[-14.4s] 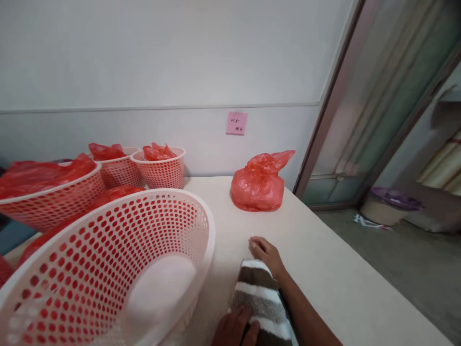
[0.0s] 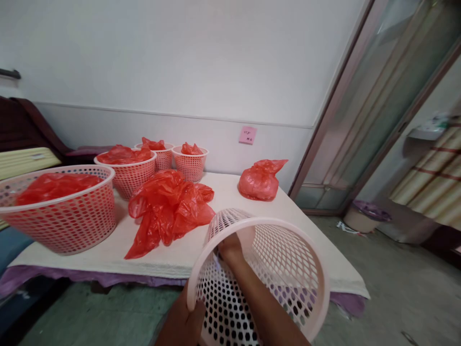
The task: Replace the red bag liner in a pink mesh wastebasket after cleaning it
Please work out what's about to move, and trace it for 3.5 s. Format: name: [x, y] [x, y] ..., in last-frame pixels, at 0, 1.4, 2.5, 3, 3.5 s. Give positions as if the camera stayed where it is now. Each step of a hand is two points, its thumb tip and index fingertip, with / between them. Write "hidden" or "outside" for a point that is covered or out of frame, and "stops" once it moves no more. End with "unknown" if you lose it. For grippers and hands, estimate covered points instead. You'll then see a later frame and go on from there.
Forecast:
brown and white striped towel: [218, 253] [232, 245] [222, 294] [220, 271] [213, 273]
left hand: [199, 295]/[200, 280] [197, 288]/[193, 269] [209, 260]/[202, 249] [196, 277]/[199, 264] [194, 270]/[198, 259]
right hand: [221, 238]/[219, 229] [230, 233]/[228, 226] [214, 321]/[213, 288] [226, 278]/[218, 277] [219, 293]/[208, 284]

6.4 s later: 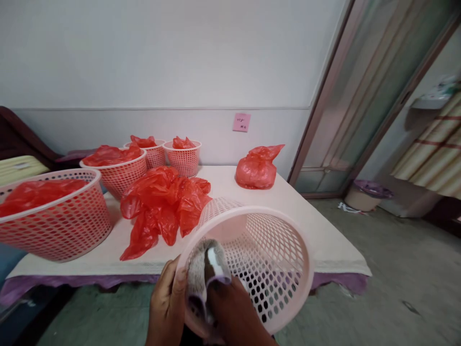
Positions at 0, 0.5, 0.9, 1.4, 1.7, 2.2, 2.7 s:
pink mesh wastebasket: [243, 265] [250, 268] [243, 254] [245, 251] [244, 269] [253, 273] [248, 261]
brown and white striped towel: [207, 272] [221, 259] [210, 303] [210, 281] [202, 278] [222, 263] [212, 295]
left hand: [183, 269]/[189, 257] [192, 273]/[197, 256] [185, 243]/[191, 236] [186, 263]/[189, 254] [176, 266]/[183, 257] [190, 278]/[197, 263] [190, 241]/[195, 236]
right hand: [209, 297]/[200, 289] [227, 258]/[220, 250] [212, 325]/[215, 310] [201, 321]/[201, 285] [205, 304]/[199, 292] [228, 263]/[221, 253] [213, 324]/[213, 317]

